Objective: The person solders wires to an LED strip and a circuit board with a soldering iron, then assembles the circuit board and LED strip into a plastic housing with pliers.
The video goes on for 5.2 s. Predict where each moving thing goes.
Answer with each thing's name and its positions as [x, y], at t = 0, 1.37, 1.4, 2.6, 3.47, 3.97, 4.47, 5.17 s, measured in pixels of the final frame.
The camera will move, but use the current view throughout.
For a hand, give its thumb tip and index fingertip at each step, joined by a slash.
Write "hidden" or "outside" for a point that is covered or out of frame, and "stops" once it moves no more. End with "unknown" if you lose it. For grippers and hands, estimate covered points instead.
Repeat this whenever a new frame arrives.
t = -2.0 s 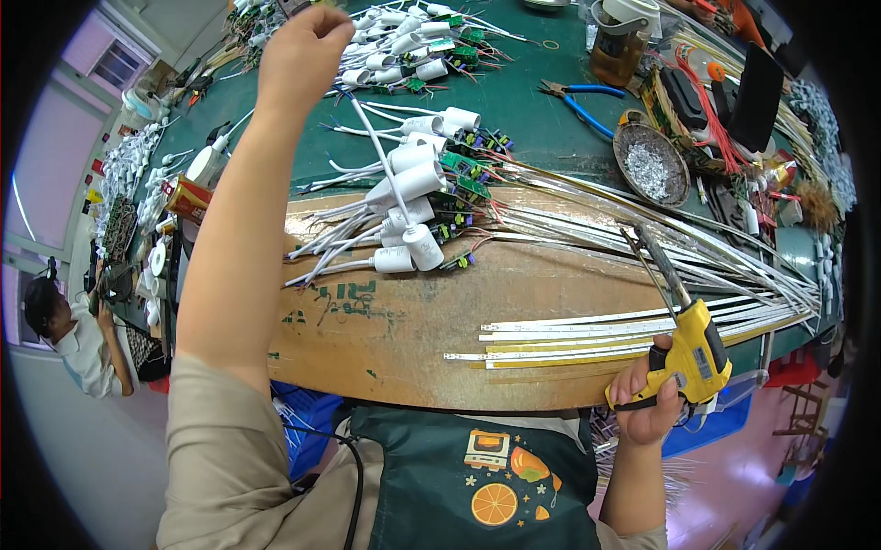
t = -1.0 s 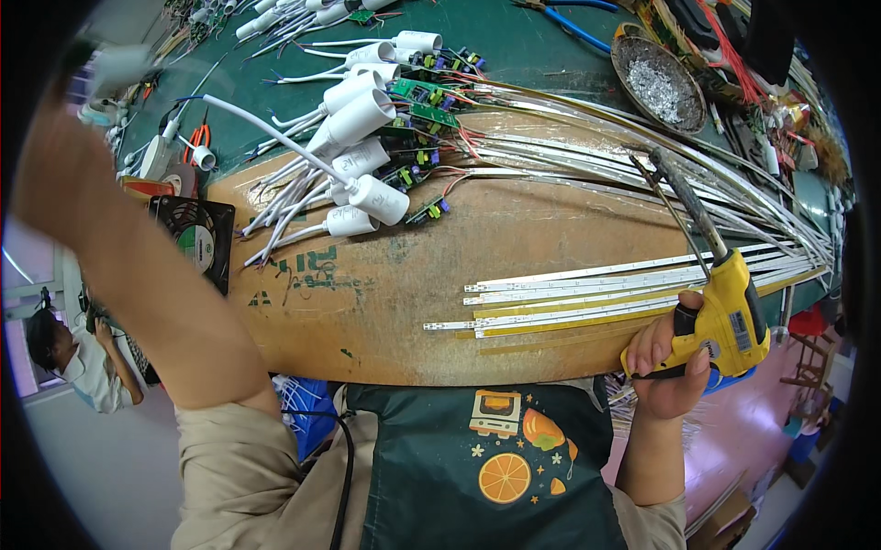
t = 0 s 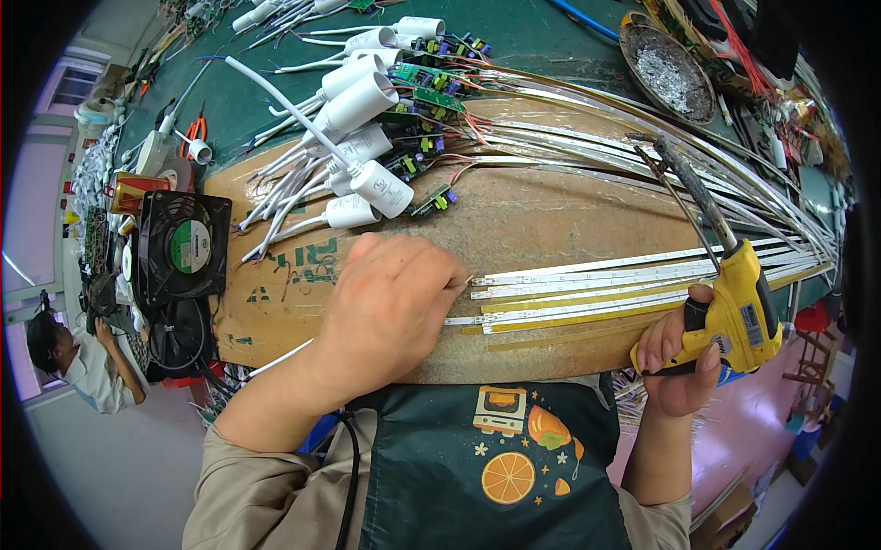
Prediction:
yellow soldering gun: [736, 300] [625, 401] [625, 399] [634, 394] [628, 393] [623, 387] [646, 393] [768, 197]
right hand: [720, 348]/[690, 280] [595, 456]/[582, 398] [593, 453]/[582, 396] [602, 444]/[591, 386] [596, 445]/[586, 390] [590, 440]/[581, 397] [613, 444]/[596, 385] [746, 221]/[739, 197]

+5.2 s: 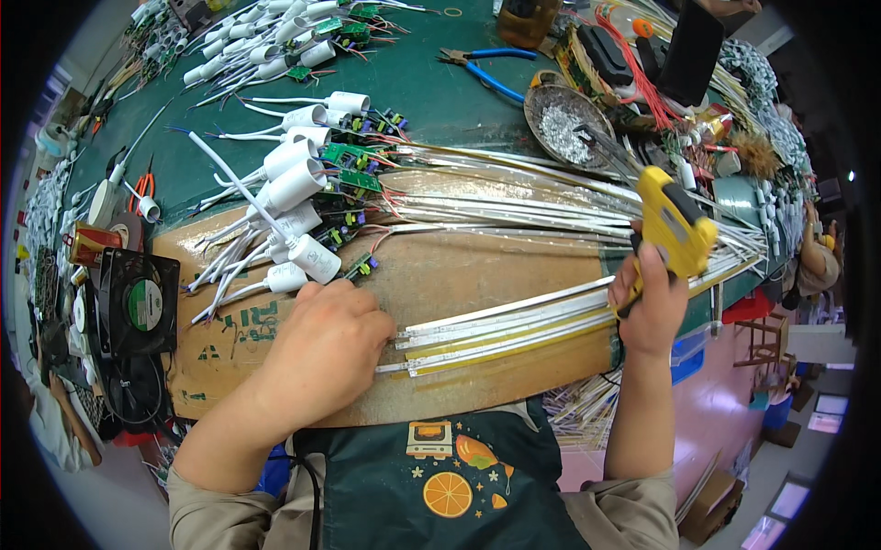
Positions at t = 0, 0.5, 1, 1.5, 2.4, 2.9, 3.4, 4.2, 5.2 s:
yellow soldering gun: [668, 220] [594, 385] [549, 425] [553, 422] [552, 423] [545, 414] [551, 415] [559, 415] [559, 414]
white lamp socket with cable and circuit board: hidden hidden hidden hidden [242, 390] [247, 386] [251, 384] [248, 386] [276, 367]
right hand: [645, 246]/[640, 225] [570, 451]/[553, 383] [527, 470]/[523, 445] [527, 469]/[523, 430] [533, 472]/[518, 417] [522, 466]/[510, 425] [530, 464]/[513, 439] [539, 464]/[524, 419] [537, 463]/[521, 419]

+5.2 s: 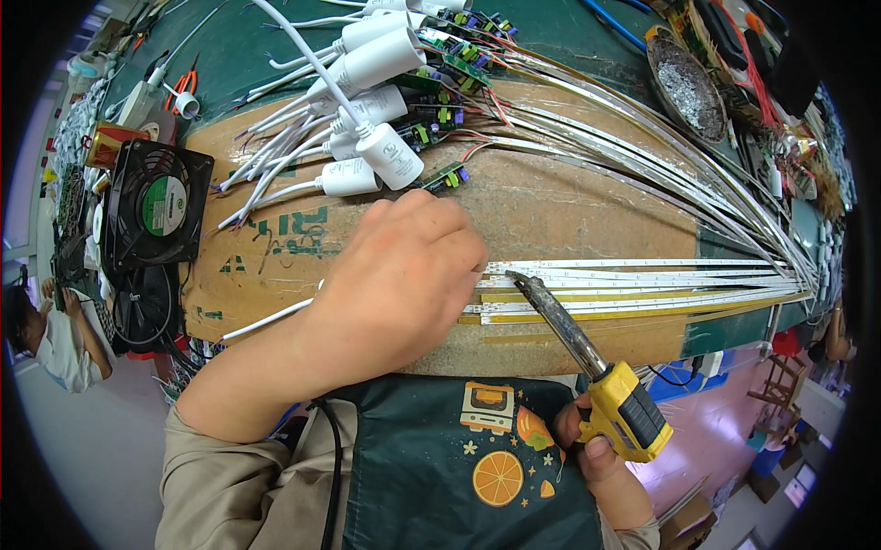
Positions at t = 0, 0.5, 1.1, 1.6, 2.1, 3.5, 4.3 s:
yellow soldering gun: [619, 400] [620, 402] [612, 398] [617, 396] [654, 391] [738, 337] [734, 338]
white lamp socket with cable and circuit board: [315, 294] [325, 289] [328, 289] [328, 289] [328, 289] [393, 269] outside
right hand: [586, 452]/[576, 396] [584, 453]/[575, 398] [577, 455]/[564, 401] [583, 452]/[568, 394] [625, 446]/[608, 370] [719, 377]/[704, 304] [712, 375]/[707, 309]

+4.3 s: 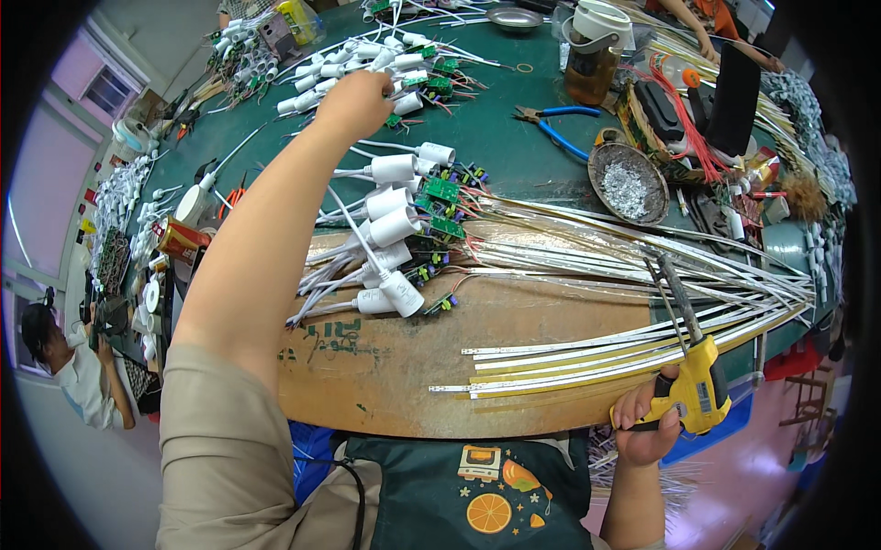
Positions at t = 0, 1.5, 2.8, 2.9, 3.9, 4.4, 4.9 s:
yellow soldering gun: [695, 378] [697, 378] [588, 446] [588, 444] [584, 438] [593, 440] [593, 438]
white lamp socket with cable and circuit board: [381, 63] [375, 347] [359, 351] stops
left hand: [391, 104]/[389, 87] [451, 366]/[467, 351] [439, 362]/[455, 349] stops
right hand: [677, 413]/[668, 362] [676, 413]/[662, 361] [559, 486]/[555, 474] [558, 485]/[553, 474] [553, 482]/[547, 457] [561, 487]/[556, 441] [565, 483]/[558, 439]

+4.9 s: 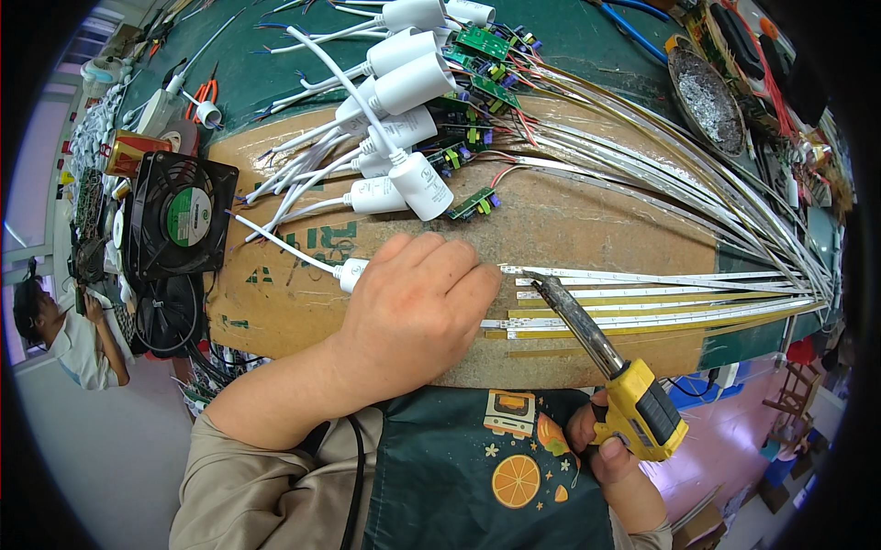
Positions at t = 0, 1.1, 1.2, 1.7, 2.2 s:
left hand: [465, 292]/[487, 276] [476, 278]/[480, 269] stops
right hand: [602, 452]/[593, 391] [593, 454]/[590, 394] [596, 453]/[591, 394] [589, 439]/[580, 436] [610, 453]/[596, 392]

